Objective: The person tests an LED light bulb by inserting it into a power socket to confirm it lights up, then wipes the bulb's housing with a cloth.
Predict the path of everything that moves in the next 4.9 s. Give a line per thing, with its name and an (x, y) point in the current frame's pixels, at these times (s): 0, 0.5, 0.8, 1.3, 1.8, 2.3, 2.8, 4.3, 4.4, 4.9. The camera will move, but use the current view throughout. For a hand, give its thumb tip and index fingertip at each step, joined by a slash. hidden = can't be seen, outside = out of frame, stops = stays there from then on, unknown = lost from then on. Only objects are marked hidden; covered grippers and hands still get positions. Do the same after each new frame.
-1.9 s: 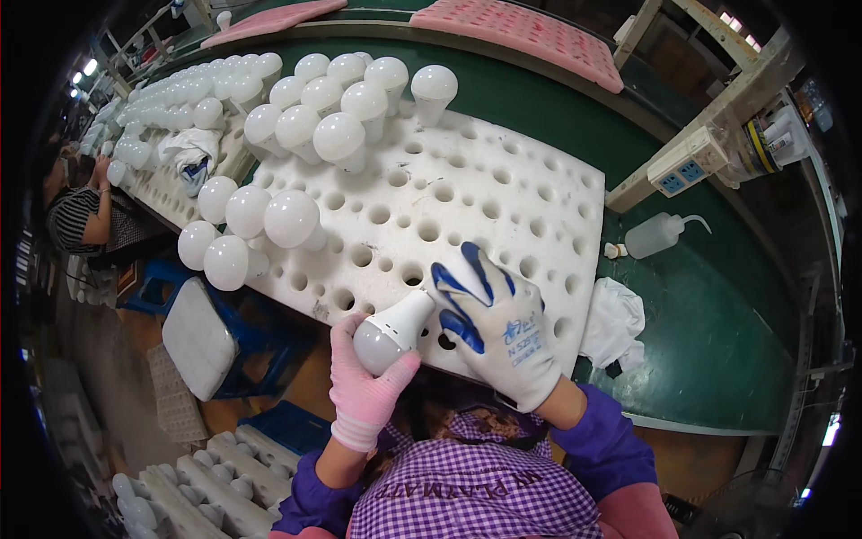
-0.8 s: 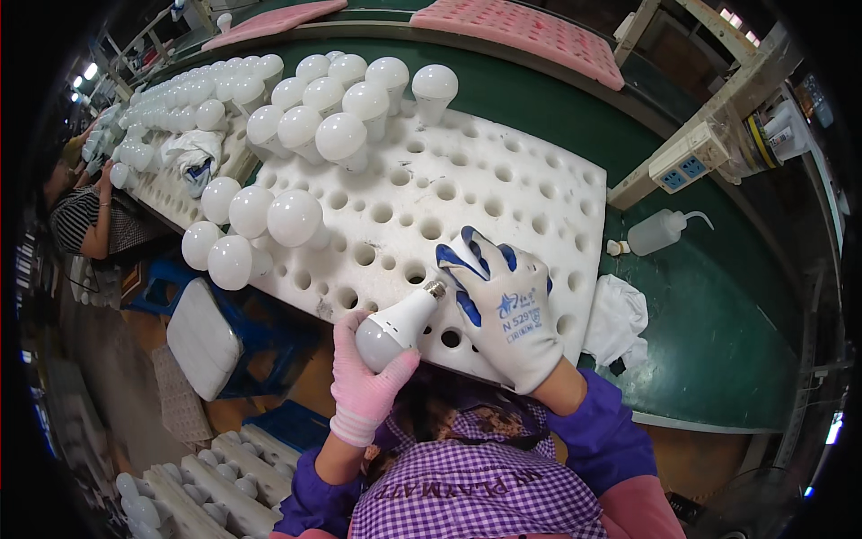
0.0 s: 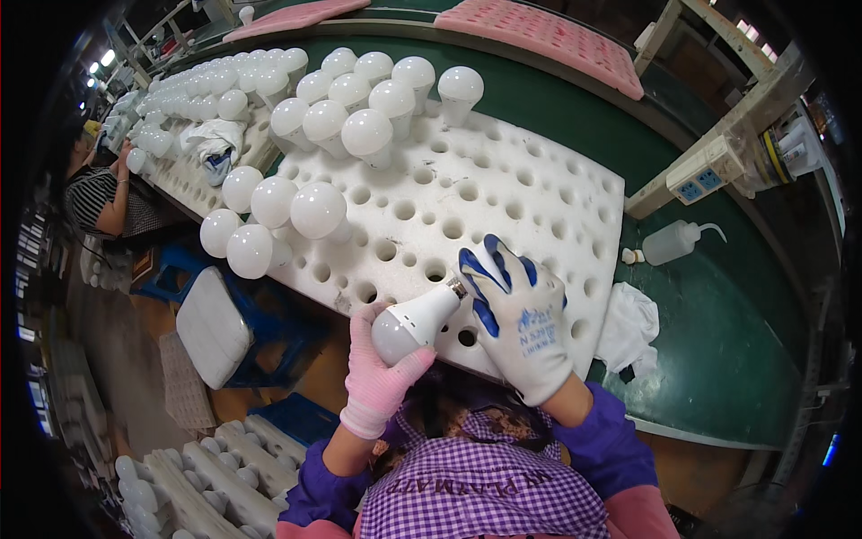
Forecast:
white LED bulb: (412, 323) (408, 312) (413, 312) (413, 311) (433, 316) (549, 373) (554, 349) (565, 329) (568, 330) (585, 339)
white sponge block: (488, 269) (517, 248) (503, 250) (502, 224) (520, 221) stops
white cloth: (628, 330) (628, 330) (628, 330) (628, 330) (621, 325) (605, 343) (607, 304) (589, 310) (589, 310) (628, 326)
left hand: (430, 351)/(384, 305) (350, 316)/(410, 304) (356, 310)/(419, 302) (363, 309)/(428, 300) (381, 306)/(452, 305) (515, 331)/(559, 359) (561, 372)/(540, 317) (557, 368)/(531, 304) (562, 376)/(536, 312) (557, 338)/(561, 317)
right hand: (470, 325)/(454, 282) (507, 293)/(500, 235) (496, 299)/(485, 241) (495, 264)/(487, 211) (612, 300)/(652, 267) (604, 355)/(602, 317) (602, 321)/(604, 296) (548, 356)/(564, 313) (548, 354)/(564, 316) (599, 361)/(616, 332)

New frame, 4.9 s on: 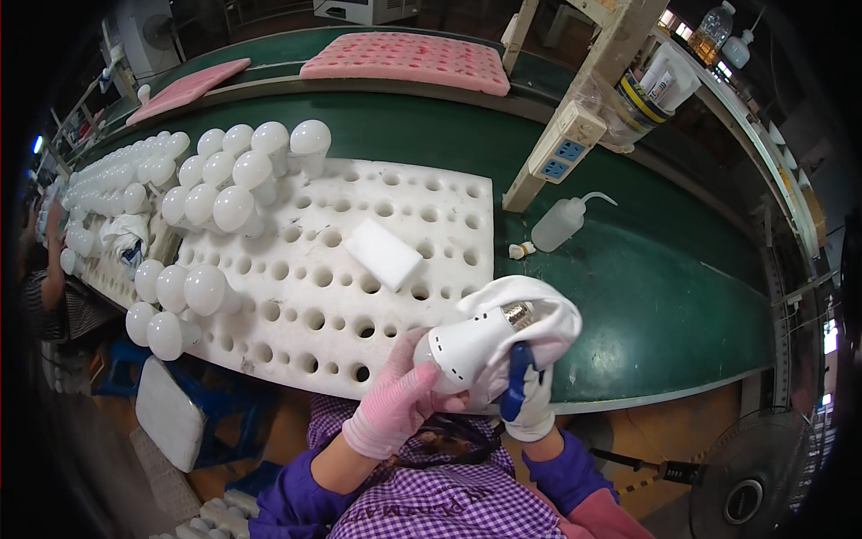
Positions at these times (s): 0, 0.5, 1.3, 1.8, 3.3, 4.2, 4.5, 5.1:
white LED bulb: (465, 349) (409, 335) (335, 349) (291, 345) (321, 347) (375, 396) (405, 390) (399, 390)
white sponge block: (382, 253) (382, 253) (380, 251) (370, 272) (423, 253) stops
white cloth: (527, 321) (530, 324) (530, 324) (530, 324) (530, 314) (439, 317) (470, 313) (546, 328)
left hand: (425, 357)/(443, 332) (390, 357)/(392, 321) (340, 369)/(344, 337) (320, 361)/(307, 341) (347, 367)/(333, 339) (440, 387)/(383, 350) (402, 351)/(431, 349) (454, 390)/(410, 337)
right hand: (504, 363)/(517, 330) (507, 326)/(514, 271) (409, 278)/(406, 250) (373, 308)/(366, 252) (526, 322)/(544, 293) (459, 307)/(453, 286) (483, 320)/(483, 285) (549, 321)/(543, 309)

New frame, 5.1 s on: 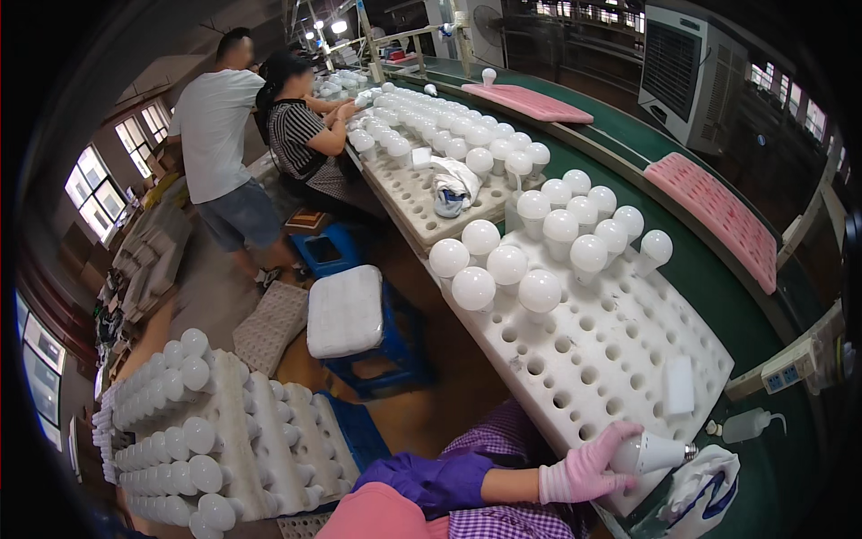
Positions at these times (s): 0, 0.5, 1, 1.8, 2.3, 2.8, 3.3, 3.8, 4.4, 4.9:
white LED bulb: (646, 454) (647, 424) (711, 314) (651, 228) (591, 166) stops
white LED bulb: (540, 294) (540, 294) (545, 281) (600, 392) (591, 400) stops
left hand: (628, 485)/(643, 431) (615, 462)/(618, 407) (560, 310)/(550, 256) (592, 427)/(597, 352) (582, 433)/(584, 369) (588, 433)/(589, 372) (572, 419)/(588, 392) (580, 445)/(588, 381) (572, 424)/(588, 389) (582, 439)/(586, 371)
right hand: (711, 479)/(710, 470) (679, 420)/(669, 408) (719, 326)/(724, 304) (637, 397)/(631, 384) (639, 388)/(628, 401) (633, 399)/(623, 395) (610, 426)/(622, 395) (614, 424)/(624, 394) (606, 435)/(620, 396) (624, 409)/(623, 389)

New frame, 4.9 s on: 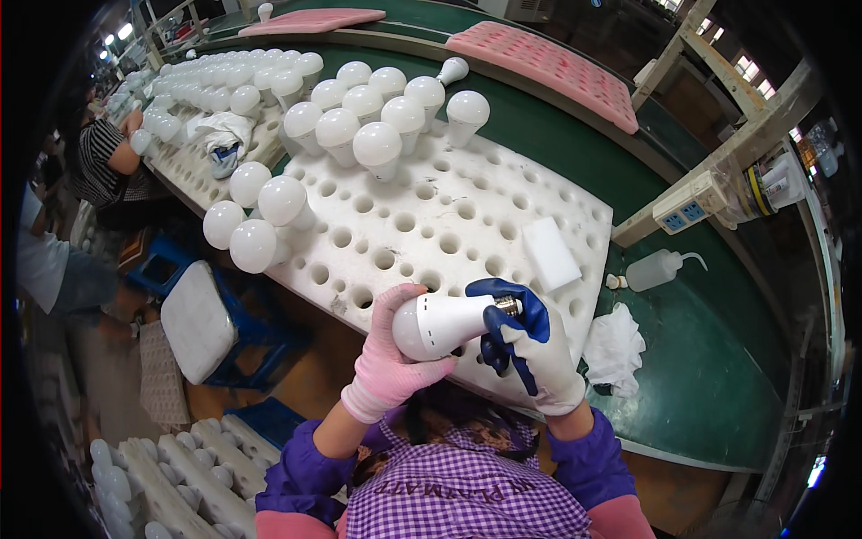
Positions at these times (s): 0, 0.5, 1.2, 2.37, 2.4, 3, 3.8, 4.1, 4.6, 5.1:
white LED bulb: (443, 323) (400, 324) (439, 72) stops
white LED bulb: (379, 148) (379, 148) (382, 146) (387, 275) (392, 277) (421, 307) (435, 320) stops
left hand: (452, 366)/(418, 287) (425, 329)/(422, 286) (414, 188)/(369, 135) (413, 299)/(362, 232) (410, 310)/(361, 243) (435, 343)/(405, 273) (430, 358)/(414, 288) (443, 369)/(407, 286) (442, 368)/(407, 288) (453, 358)/(420, 289)
right hand: (484, 319)/(473, 292) (473, 317)/(469, 276) (421, 312)/(418, 270) (471, 271)/(453, 246) (466, 272)/(447, 251) (475, 274)/(465, 287) (470, 339)/(465, 288) (475, 325)/(467, 287) (452, 342)/(461, 290) (479, 285)/(475, 289)

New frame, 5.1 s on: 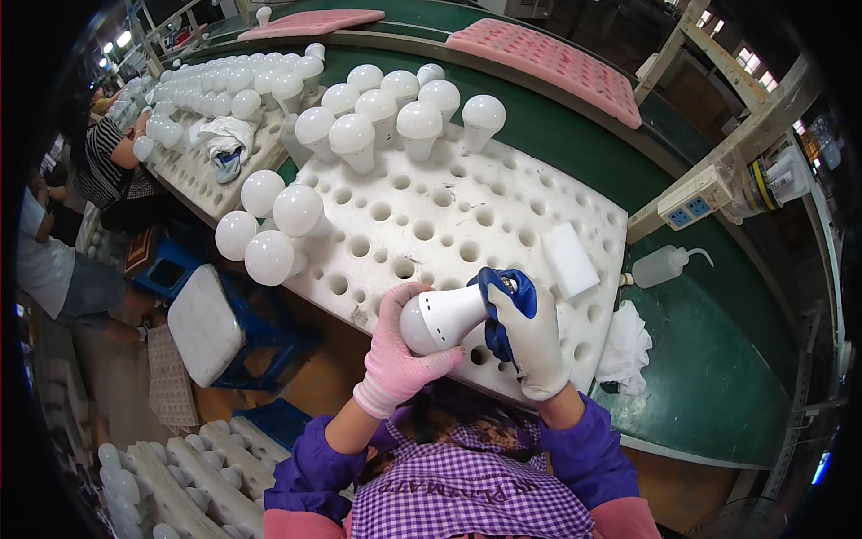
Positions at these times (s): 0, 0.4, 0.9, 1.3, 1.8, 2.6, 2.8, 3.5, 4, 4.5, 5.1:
white LED bulb: (443, 318) (447, 319) (445, 315) (462, 312) (453, 317) (441, 311) (452, 310) (494, 301) (495, 302) (490, 303) (497, 303)
white sponge block: (570, 260) (570, 260) (570, 260) (570, 260) (570, 260) (570, 260) (570, 260) (543, 300) (534, 313) (543, 269) (557, 273)
left hand: (460, 357)/(426, 289) (463, 354)/(422, 287) (450, 342)/(424, 281) (428, 320)/(437, 288) (461, 359)/(425, 282) (445, 349)/(431, 288) (456, 344)/(435, 292) (476, 326)/(454, 289) stops
right hand: (484, 284)/(480, 289) (488, 285)/(482, 284) (497, 292)/(481, 275) (480, 296)/(490, 253) (507, 282)/(484, 277) (488, 288)/(471, 274) (484, 294)/(478, 282) (533, 339)/(539, 296) (517, 348)/(523, 307) (523, 300)/(531, 258) (541, 299)/(550, 259)

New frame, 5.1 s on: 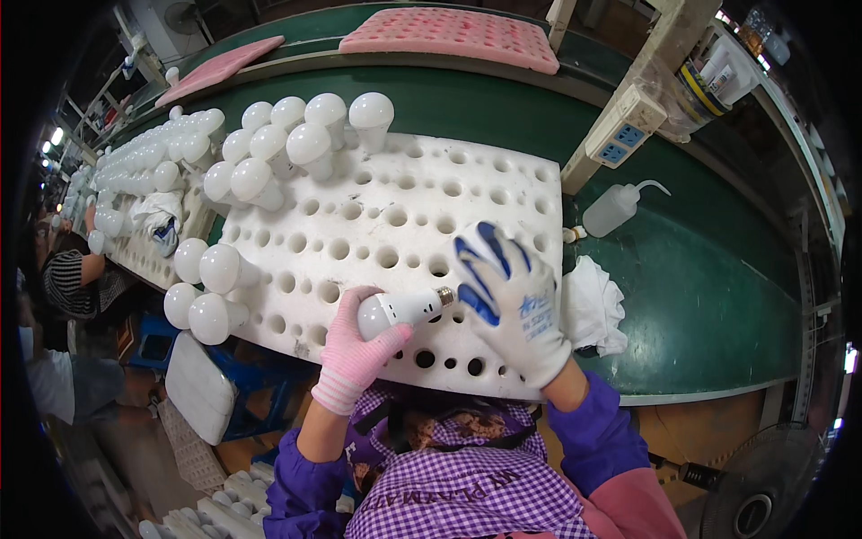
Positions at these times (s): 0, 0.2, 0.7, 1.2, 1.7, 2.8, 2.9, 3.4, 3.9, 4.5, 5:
white LED bulb: (399, 313) (395, 317) (439, 341) (457, 367) (477, 369) (509, 125) (498, 112) stops
white LED bulb: (372, 117) (372, 117) (372, 117) (372, 117) (372, 117) (372, 117) (372, 117) (370, 110) (376, 316) (375, 344) (378, 340)
white sponge block: (478, 253) (463, 238) (471, 246) stops
white cloth: (593, 306) (593, 306) (578, 310) (509, 343) (526, 362) (590, 277) stops
left hand: (406, 331)/(381, 297) (398, 334)/(374, 300) (415, 335)/(415, 310) (473, 369)/(450, 315) (489, 379)/(476, 316) (408, 250)/(383, 214) (394, 196)/(357, 158) (392, 125)/(352, 85) (394, 361)/(350, 282) (347, 370)/(373, 326) (392, 389)/(359, 309)
right hand: (469, 285)/(466, 242) (453, 270)/(459, 221) (582, 309)/(595, 287) (511, 335)/(509, 307) (534, 328)/(531, 315) (501, 164)/(504, 134) (463, 204)/(463, 169) (431, 312)/(423, 261) (426, 295)/(408, 287) (408, 347)/(393, 304) (413, 336)/(405, 301)

